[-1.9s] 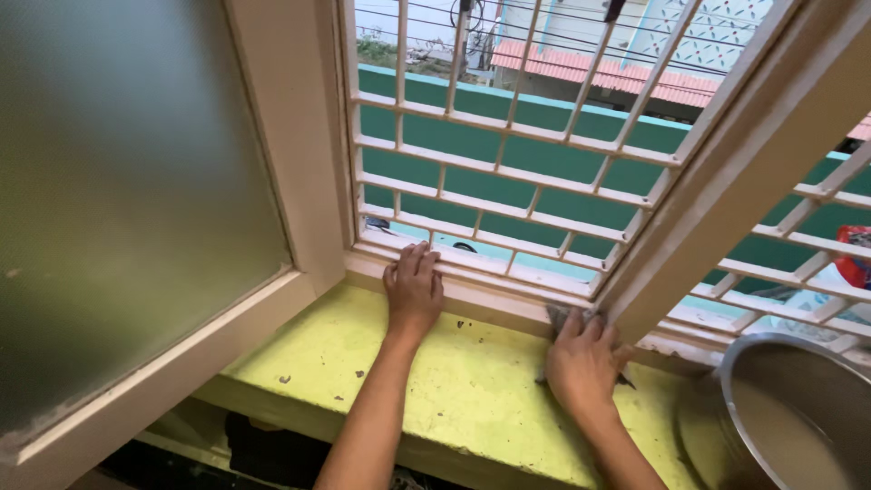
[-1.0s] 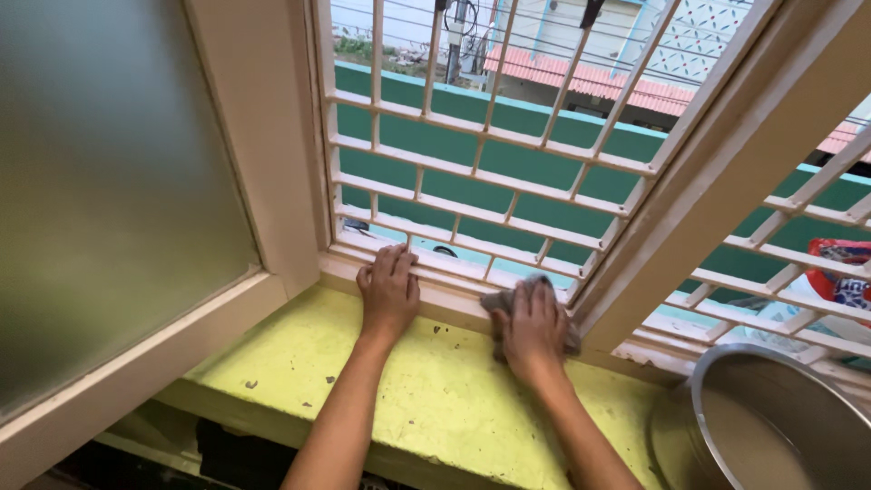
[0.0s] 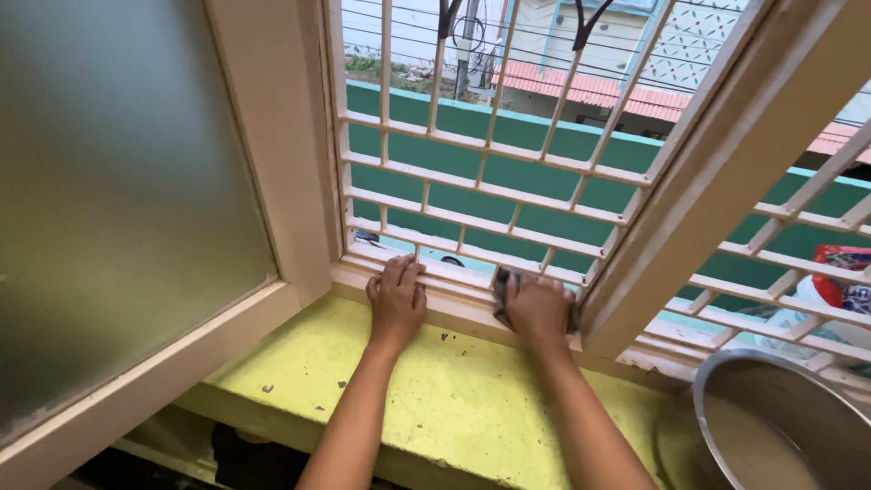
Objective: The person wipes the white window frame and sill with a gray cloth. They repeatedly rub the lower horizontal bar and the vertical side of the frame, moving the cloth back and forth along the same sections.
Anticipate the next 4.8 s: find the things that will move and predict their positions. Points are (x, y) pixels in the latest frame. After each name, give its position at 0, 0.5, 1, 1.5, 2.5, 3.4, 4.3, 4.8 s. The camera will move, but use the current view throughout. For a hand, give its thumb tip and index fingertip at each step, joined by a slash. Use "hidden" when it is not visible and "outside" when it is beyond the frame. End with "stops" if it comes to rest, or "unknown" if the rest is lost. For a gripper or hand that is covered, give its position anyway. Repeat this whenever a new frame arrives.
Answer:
gray cloth: (517, 299) (537, 341) (625, 240) (564, 328) (467, 326) (500, 344) (510, 310) (504, 309)
right hand: (512, 282)/(521, 281) (538, 362)/(547, 323) (616, 263)/(623, 239) (557, 354)/(568, 319) (485, 361)/(468, 320) (525, 332)/(527, 316) (507, 274)/(512, 276) (486, 331)/(494, 285)

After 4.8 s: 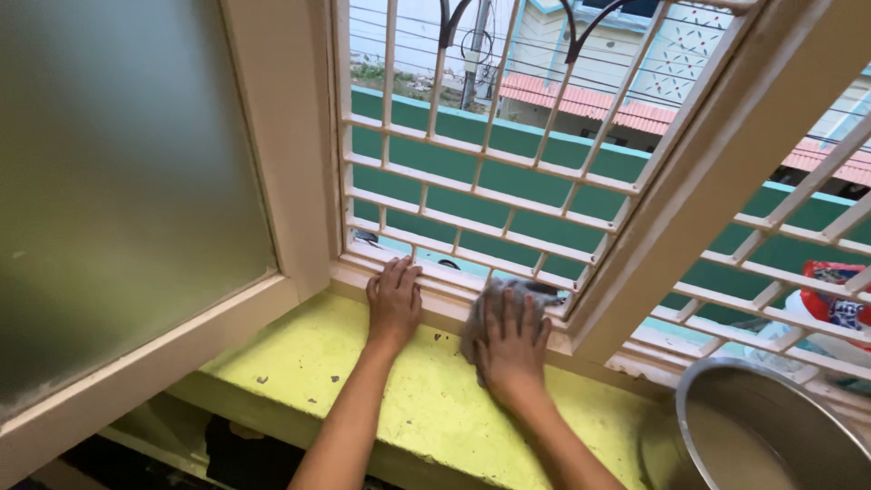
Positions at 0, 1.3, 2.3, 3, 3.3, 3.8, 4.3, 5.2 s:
gray cloth: (498, 313) (505, 343) (474, 332) (470, 322) (459, 307) (419, 304) (405, 294) (397, 287)
left hand: (414, 289)/(417, 270) (552, 312)/(539, 301) (481, 284)/(477, 272) (466, 274)/(457, 274) (456, 300)/(438, 270) (406, 280)/(389, 253) (400, 241)/(392, 245) (389, 276)/(358, 250)
right hand: (480, 334)/(490, 289) (559, 318)/(561, 295) (509, 331)/(504, 316) (504, 329)/(498, 322) stops

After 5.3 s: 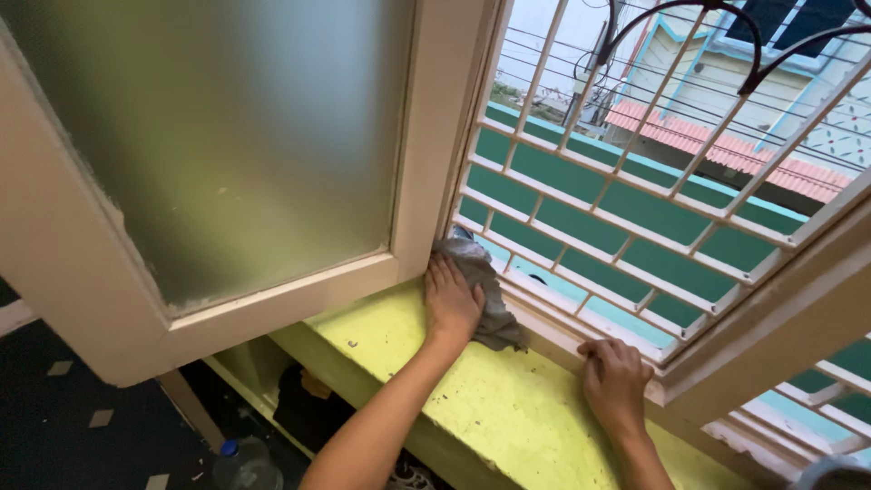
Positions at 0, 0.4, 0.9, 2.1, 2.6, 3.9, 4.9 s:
gray cloth: (485, 293) (485, 298) (497, 298) (517, 313) (502, 307) (511, 314) (494, 303)
left hand: (476, 288)/(445, 260) (483, 275)/(450, 261) (511, 314)/(486, 285) (574, 290)/(571, 288) (572, 297)/(562, 287) (570, 294)/(559, 297) (494, 283)/(488, 254)

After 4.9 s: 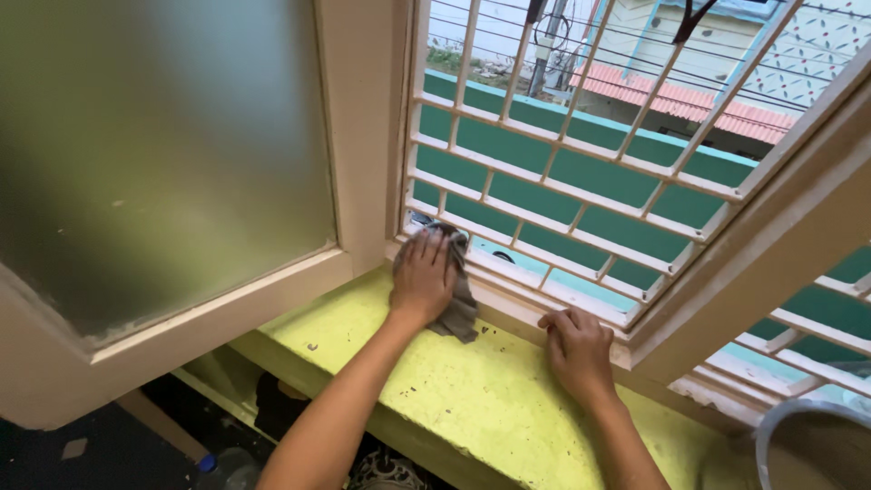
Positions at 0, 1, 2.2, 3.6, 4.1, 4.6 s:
gray cloth: (453, 286) (446, 265) (538, 336) (717, 229) (634, 311) (592, 330)
left hand: (451, 266)/(443, 236) (454, 235)/(446, 241) (606, 361)/(620, 334) (726, 262)/(742, 236) (658, 342)/(667, 320) (634, 362)/(634, 345)
right hand: (552, 329)/(545, 325) (549, 329)/(542, 323) (576, 334)/(576, 322) (691, 337)/(714, 322) (709, 348)/(722, 330) (724, 349)/(737, 337)

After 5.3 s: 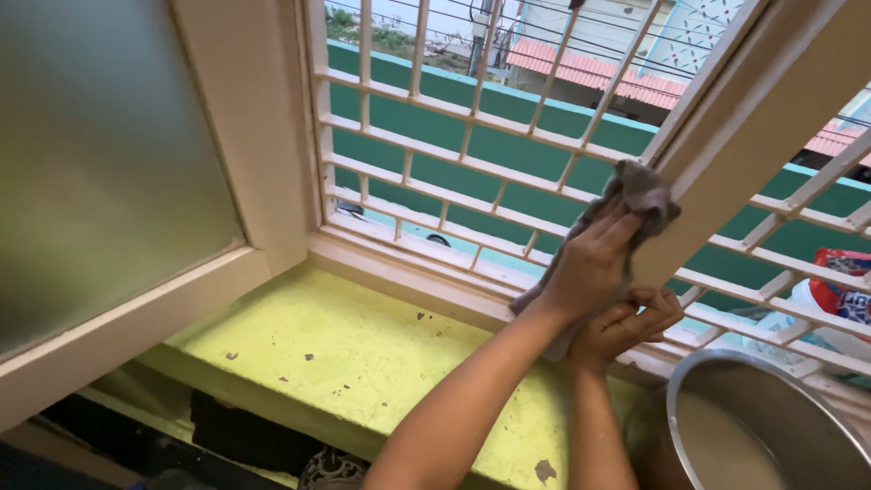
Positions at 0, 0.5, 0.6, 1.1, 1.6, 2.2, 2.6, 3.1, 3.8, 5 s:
gray cloth: (619, 218) (569, 280) (562, 290) (543, 307) (528, 311) (531, 318) (517, 314) (523, 313) (523, 315) (461, 343)
left hand: (629, 237)/(643, 208) (571, 308)/(588, 292) (561, 320)/(564, 316) (543, 343)/(545, 333) (525, 286)/(534, 271) (567, 302)/(568, 293) (572, 280)/(563, 280) (575, 304)/(588, 248) (575, 301)/(590, 256) (521, 298)/(505, 281)

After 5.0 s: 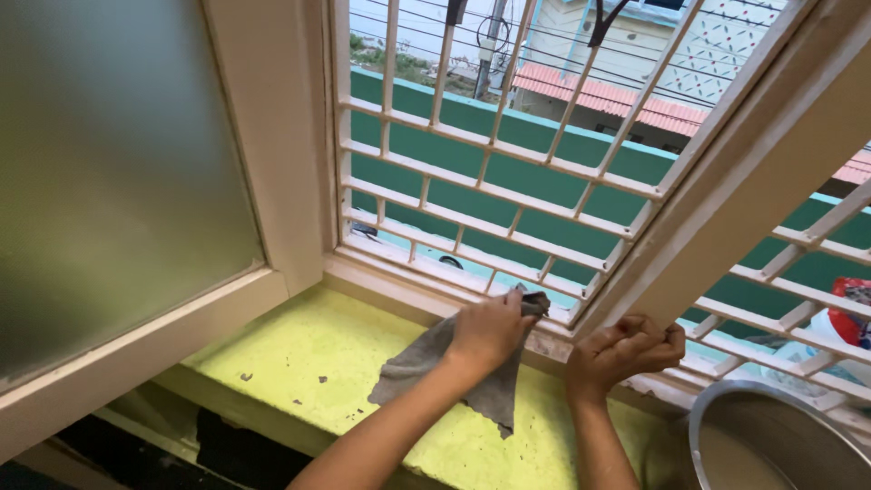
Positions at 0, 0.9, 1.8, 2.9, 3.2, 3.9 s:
gray cloth: (470, 365) (499, 333) (491, 330) (459, 327) (441, 318) (437, 318)
left hand: (529, 320)/(513, 303) (543, 314)/(528, 301) (558, 340)/(562, 306) (457, 323)/(445, 302) (437, 320)/(426, 292) (477, 278)/(463, 281)
right hand: (618, 334)/(630, 321) (591, 321)/(635, 317) (600, 326)/(631, 322) (601, 330)/(658, 315) (570, 322)/(604, 304) (483, 333)/(487, 314)

